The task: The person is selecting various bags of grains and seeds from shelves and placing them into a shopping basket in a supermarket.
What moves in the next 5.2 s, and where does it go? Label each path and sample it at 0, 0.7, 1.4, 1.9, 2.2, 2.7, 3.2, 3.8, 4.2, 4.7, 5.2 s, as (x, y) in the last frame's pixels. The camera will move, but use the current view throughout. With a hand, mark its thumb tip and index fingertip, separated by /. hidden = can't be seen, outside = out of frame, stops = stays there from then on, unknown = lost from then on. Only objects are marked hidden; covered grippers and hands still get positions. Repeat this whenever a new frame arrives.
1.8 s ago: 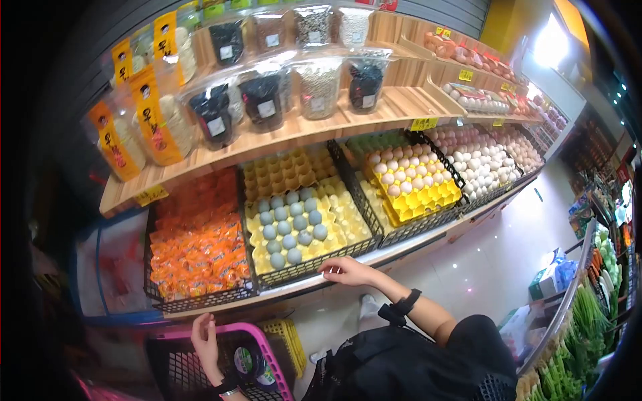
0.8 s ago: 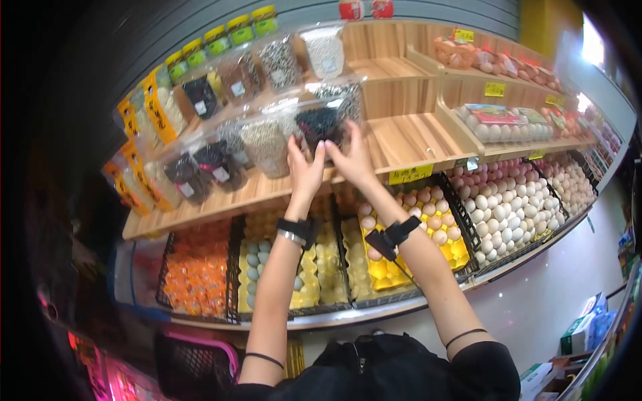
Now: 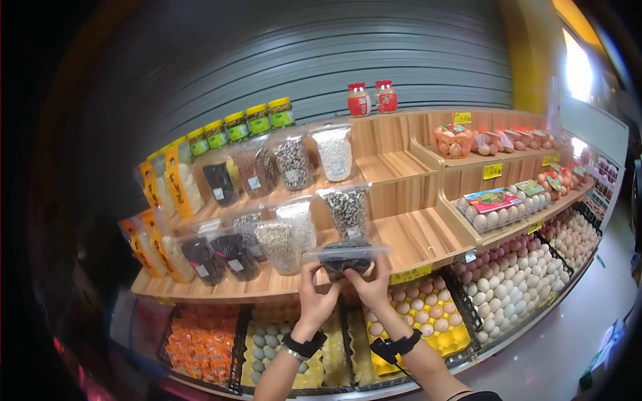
clear bag of black beans: (346, 259) outside outside outside outside outside outside outside outside outside outside
left hand: (343, 280)/(324, 263) outside outside outside outside outside outside outside outside outside outside
right hand: (344, 270)/(360, 251) outside outside outside outside outside outside outside outside outside outside

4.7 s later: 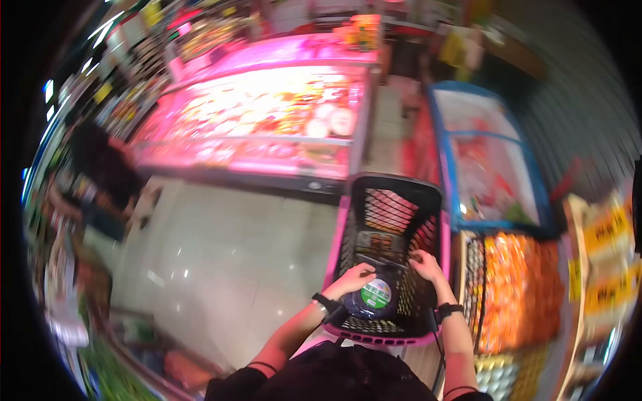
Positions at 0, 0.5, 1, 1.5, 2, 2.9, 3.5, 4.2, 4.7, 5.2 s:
clear bag of pale barley grains: hidden hidden hidden hidden hidden hidden hidden outside (426, 354) (389, 318)
left hand: (375, 276)/(373, 270) (379, 345)/(387, 330) (375, 396)/(384, 392) outside unknown
right hand: (409, 261)/(412, 254) (411, 364)/(422, 355) outside unknown

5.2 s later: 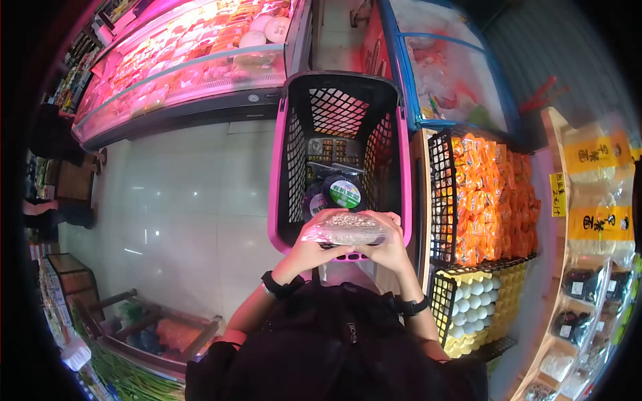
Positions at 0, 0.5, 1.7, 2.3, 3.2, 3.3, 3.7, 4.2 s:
clear bag of pale barley grains: (347, 229) (360, 169) (325, 151) (334, 149) hidden hidden hidden hidden
left hand: (353, 249)/(347, 211) (360, 180)/(356, 160) (323, 157)/(323, 149) (342, 168)/(335, 171) (513, 302)/(521, 290) (532, 335)/(541, 325) (565, 337)/(581, 316) (557, 341)/(570, 321)
right hand: (353, 249)/(363, 214) (376, 200)/(384, 179) (386, 211)/(395, 199) (389, 212)/(395, 208) (523, 359)/(530, 356) (543, 364)/(549, 363) (560, 339)/(567, 345) (555, 341)/(565, 346)

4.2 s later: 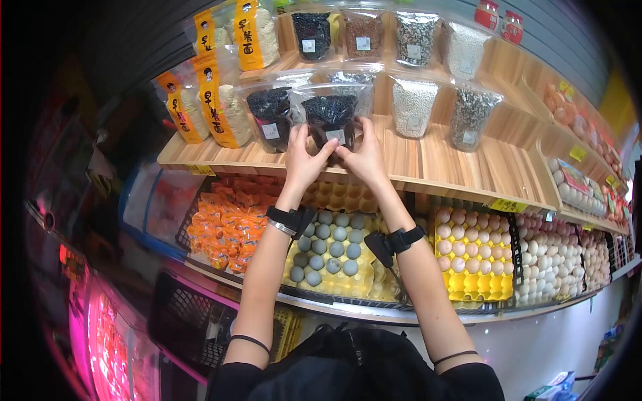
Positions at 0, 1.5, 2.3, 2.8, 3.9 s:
clear bag of black rice: (330, 118) (203, 373) (196, 358) (196, 331) (202, 324)
left hand: (335, 142)/(314, 125) (206, 385)/(191, 374) (198, 362)/(189, 361) (207, 376)/(195, 382) (205, 378)/(198, 380)
right hand: (337, 146)/(356, 117) (223, 376)/(205, 363) (203, 360)/(198, 354) (197, 328)/(196, 322) (206, 319)/(204, 312)

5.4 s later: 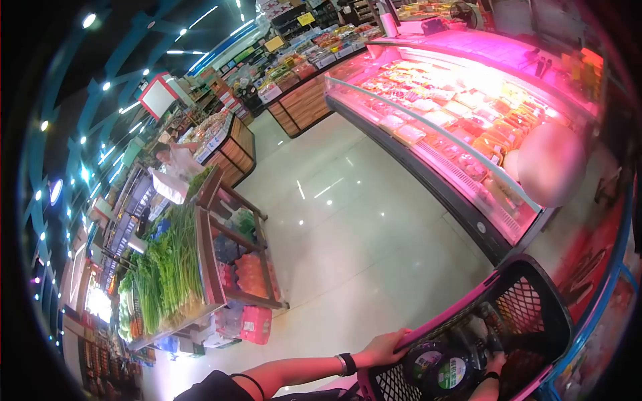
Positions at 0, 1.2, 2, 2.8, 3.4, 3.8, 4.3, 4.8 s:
clear bag of black rice: (492, 346) (475, 350) (475, 360) stops
left hand: (408, 349)/(411, 332) (406, 352)/(408, 336) (403, 352)/(406, 334) (401, 350)/(409, 335) outside unknown
right hand: (487, 354)/(495, 355) (471, 359)/(473, 356) (478, 389)/(483, 385) outside outside outside unknown

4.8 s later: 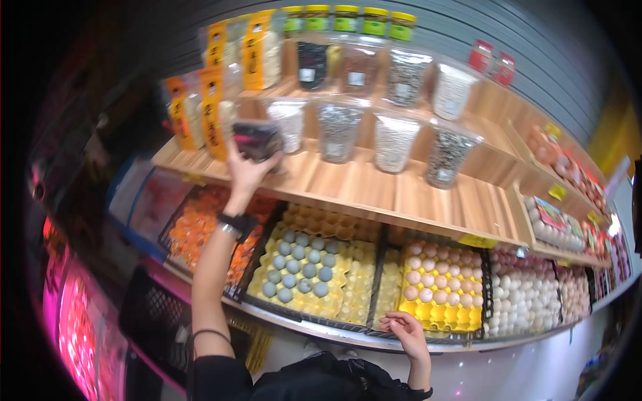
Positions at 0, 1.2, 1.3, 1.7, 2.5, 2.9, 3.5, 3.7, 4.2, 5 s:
clear bag of black rice: (256, 141) (300, 356) (282, 364) (214, 390) (144, 315) (164, 325) (168, 326) (170, 327) (170, 327) hidden
left hand: (279, 152)/(249, 129) (301, 394)/(269, 371) outside/(262, 373) outside/(208, 400) (174, 378)/(164, 384) (177, 380)/(170, 385) (178, 379)/(171, 384) (178, 379)/(171, 384) (188, 385)/(172, 385) outside/(283, 393)
right hand: (391, 323)/(387, 315) (310, 368)/(308, 343) (290, 375)/(291, 342) (210, 397)/(207, 377) (138, 314)/(136, 309) (159, 324)/(156, 321) (167, 325)/(161, 315) (131, 323)/(124, 313) (105, 359)/(94, 344) (271, 364)/(265, 353)

